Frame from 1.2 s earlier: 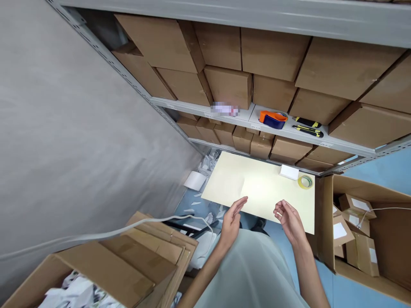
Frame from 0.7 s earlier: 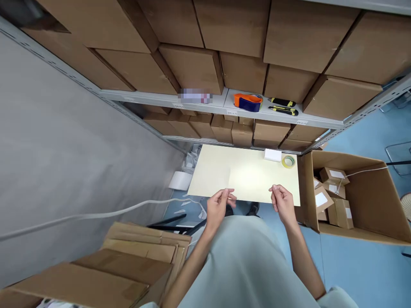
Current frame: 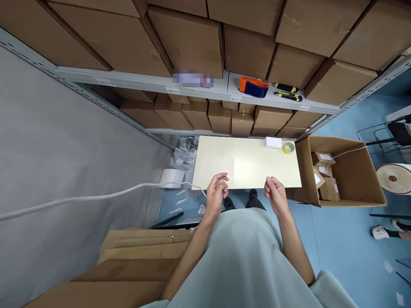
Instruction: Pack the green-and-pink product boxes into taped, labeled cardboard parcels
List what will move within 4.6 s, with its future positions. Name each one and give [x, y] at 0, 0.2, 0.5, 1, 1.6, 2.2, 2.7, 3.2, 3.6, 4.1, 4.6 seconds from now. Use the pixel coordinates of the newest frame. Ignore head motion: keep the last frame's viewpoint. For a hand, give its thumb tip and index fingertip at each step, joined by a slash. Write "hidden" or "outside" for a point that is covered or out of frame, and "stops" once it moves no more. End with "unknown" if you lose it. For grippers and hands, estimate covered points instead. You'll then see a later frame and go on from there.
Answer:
left hand: [227, 183]/[226, 176] [226, 176]/[225, 168] [238, 172]/[234, 165] [251, 162]/[247, 155] [250, 157]/[248, 151] [269, 161]/[265, 147] [273, 161]/[267, 149] [265, 159]/[262, 147] [274, 163]/[270, 151] [275, 168]/[271, 154] [272, 168]/[269, 154]
right hand: [267, 177]/[270, 189] [265, 175]/[266, 184] [274, 171]/[274, 175] [290, 163]/[289, 167] [285, 153]/[279, 158] [272, 156]/[259, 147] [270, 158]/[258, 148] [264, 165]/[256, 154] [270, 159]/[262, 149] stops

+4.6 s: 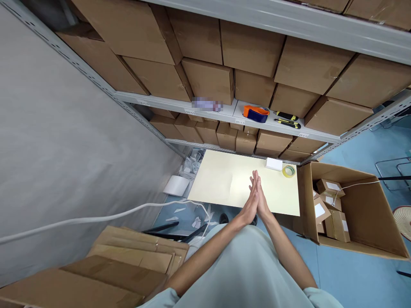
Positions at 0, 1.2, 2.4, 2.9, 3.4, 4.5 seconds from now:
left hand: [256, 191]/[259, 177] outside outside outside outside outside
right hand: [258, 181]/[255, 170] [195, 257]/[195, 248] outside outside outside unknown

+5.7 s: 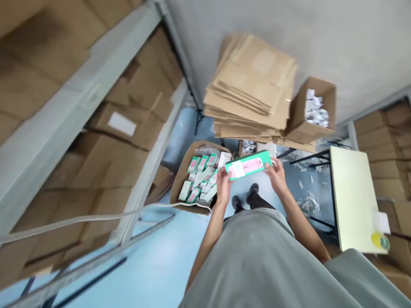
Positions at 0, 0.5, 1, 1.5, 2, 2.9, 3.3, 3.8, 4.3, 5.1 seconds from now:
green-and-pink product box: [249, 165] [351, 187] [366, 195] [350, 188] [354, 190] [374, 192] [374, 190] [374, 169] [367, 156] [392, 174]
left hand: [230, 171]/[226, 167] [336, 173]/[327, 168] [352, 180]/[352, 179] [342, 179]/[342, 180] [343, 182]/[348, 185] [366, 194]/[363, 188] [365, 188]/[361, 184] [360, 172]/[361, 166] unknown
right hand: [265, 164]/[269, 161] [362, 205]/[354, 203] [373, 210]/[365, 210] [354, 198]/[348, 201] [360, 197]/[350, 198] unknown

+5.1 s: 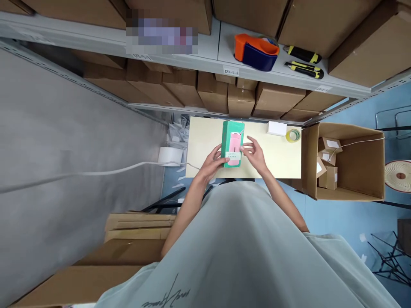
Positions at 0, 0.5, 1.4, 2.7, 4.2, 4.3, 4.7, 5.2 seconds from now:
green-and-pink product box: [233, 144] [253, 152] [261, 155] [253, 151] [200, 134] stops
left hand: [230, 159]/[226, 144] [249, 167]/[244, 150] [259, 171]/[252, 157] [246, 166]/[240, 150] [197, 146]/[193, 144] [193, 146]/[191, 144] [178, 166]/[177, 168] [175, 284]/[177, 288]
right hand: [238, 147]/[245, 134] [263, 142]/[263, 130] [267, 144]/[267, 133] [258, 160]/[258, 141] unknown

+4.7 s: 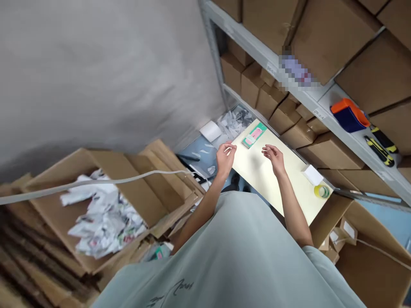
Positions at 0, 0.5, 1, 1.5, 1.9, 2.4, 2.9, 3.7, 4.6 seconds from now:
small brown cardboard carton: hidden outside outside outside outside hidden [174, 274] [277, 179] [277, 186]
left hand: [235, 147]/[233, 148] [174, 230]/[172, 234] outside outside outside unknown
right hand: [266, 147]/[265, 147] [210, 193]/[210, 187] outside outside outside unknown

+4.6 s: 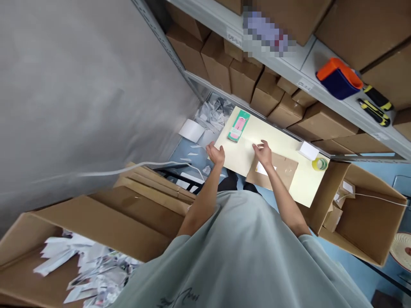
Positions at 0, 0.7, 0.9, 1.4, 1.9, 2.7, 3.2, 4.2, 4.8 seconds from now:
green-and-pink product box: [239, 126] [246, 122] [247, 121] [246, 126] stops
translucent white sheet: [232, 154] [209, 130] [197, 122] [188, 122] hidden hidden hidden hidden hidden
left hand: [221, 147]/[216, 140] [192, 136]/[195, 135] [177, 132]/[177, 129] [247, 157]/[248, 155] [264, 152]/[258, 154] [265, 158]/[262, 158] [266, 164]/[265, 158] [273, 171]/[272, 163] [267, 163]/[269, 159]
right hand: [253, 144]/[260, 140] [240, 132]/[253, 119] [239, 132]/[252, 121] [287, 170]/[292, 169] [302, 174]/[296, 177] [300, 177]/[298, 171] [299, 179]/[298, 173] [298, 166]/[298, 161] [295, 176]/[294, 171]

